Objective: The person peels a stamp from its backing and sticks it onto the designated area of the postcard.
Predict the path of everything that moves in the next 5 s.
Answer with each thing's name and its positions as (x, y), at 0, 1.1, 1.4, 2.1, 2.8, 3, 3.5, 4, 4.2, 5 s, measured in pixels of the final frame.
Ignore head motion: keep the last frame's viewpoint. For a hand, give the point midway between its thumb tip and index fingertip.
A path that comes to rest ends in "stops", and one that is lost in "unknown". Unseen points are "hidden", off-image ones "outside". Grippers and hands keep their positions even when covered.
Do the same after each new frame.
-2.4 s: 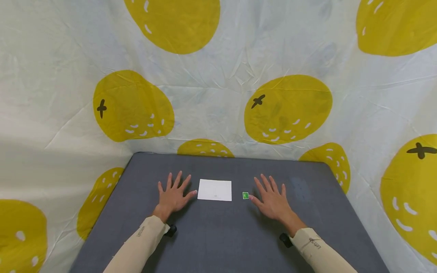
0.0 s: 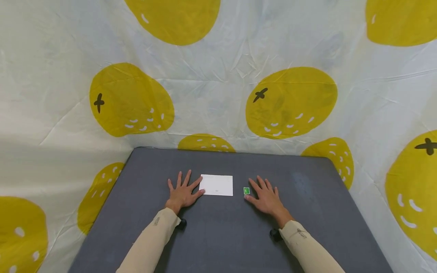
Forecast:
green postage stamp: (247, 191) (247, 191) (247, 191) (246, 189) (247, 189) (248, 188) (251, 186) (250, 187) (250, 186) (249, 179)
right hand: (252, 188) (252, 191) (251, 192) (253, 193) (254, 192) (254, 191) (255, 187) (255, 185) (254, 184) (252, 175)

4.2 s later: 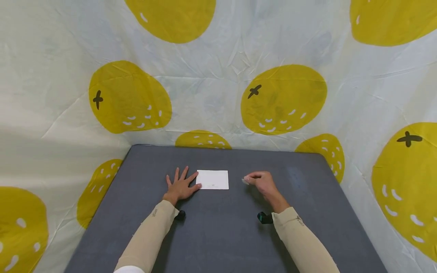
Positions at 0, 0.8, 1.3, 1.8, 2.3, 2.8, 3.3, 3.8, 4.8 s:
green postage stamp: (245, 181) (245, 174) (240, 173) (235, 175) (234, 175) stops
left hand: (203, 179) (204, 176) (214, 174) (225, 177) (236, 176) stops
right hand: (250, 179) (248, 170) (245, 169) (241, 171) (239, 171) (237, 171) (237, 174) stops

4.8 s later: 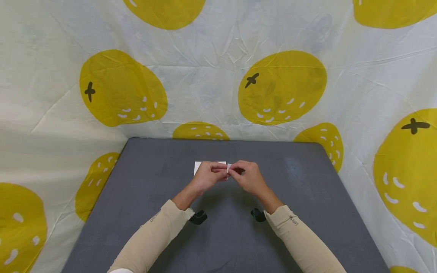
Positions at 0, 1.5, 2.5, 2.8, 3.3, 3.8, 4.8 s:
right hand: (233, 173) (233, 173) (233, 174) (233, 173) (233, 172) (233, 170) (240, 164)

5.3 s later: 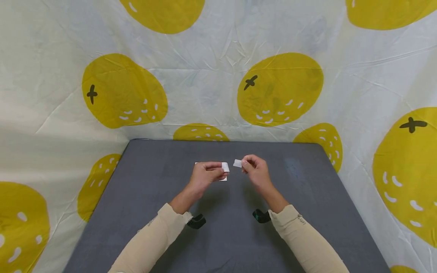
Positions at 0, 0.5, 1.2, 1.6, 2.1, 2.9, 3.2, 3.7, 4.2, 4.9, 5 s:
green postage stamp: (225, 167) (223, 166) (217, 167) (215, 166) (214, 164) (217, 165) (220, 167) (226, 169) (231, 171) stops
white stamp backing paper: (238, 163) (248, 162) (262, 167) (269, 171) (275, 180) (279, 198) stops
left hand: (229, 167) (226, 167) (220, 168) (219, 167) (218, 166) (221, 167) (223, 169) (228, 171) (234, 172) stops
right hand: (247, 163) (257, 163) (271, 168) (279, 172) (285, 177) (279, 181) (269, 181) (252, 178) (240, 172) stops

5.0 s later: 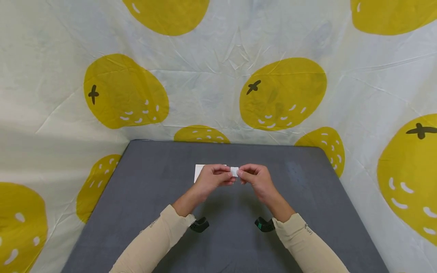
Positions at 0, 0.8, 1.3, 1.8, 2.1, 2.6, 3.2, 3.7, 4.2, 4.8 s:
left hand: (237, 173) (238, 175) (235, 172) (237, 170) (235, 169) (234, 169) (228, 169) (203, 177) stops
right hand: (242, 173) (242, 175) (240, 174) (239, 171) (239, 171) (238, 171) (239, 172) (240, 170) (238, 167) (236, 165)

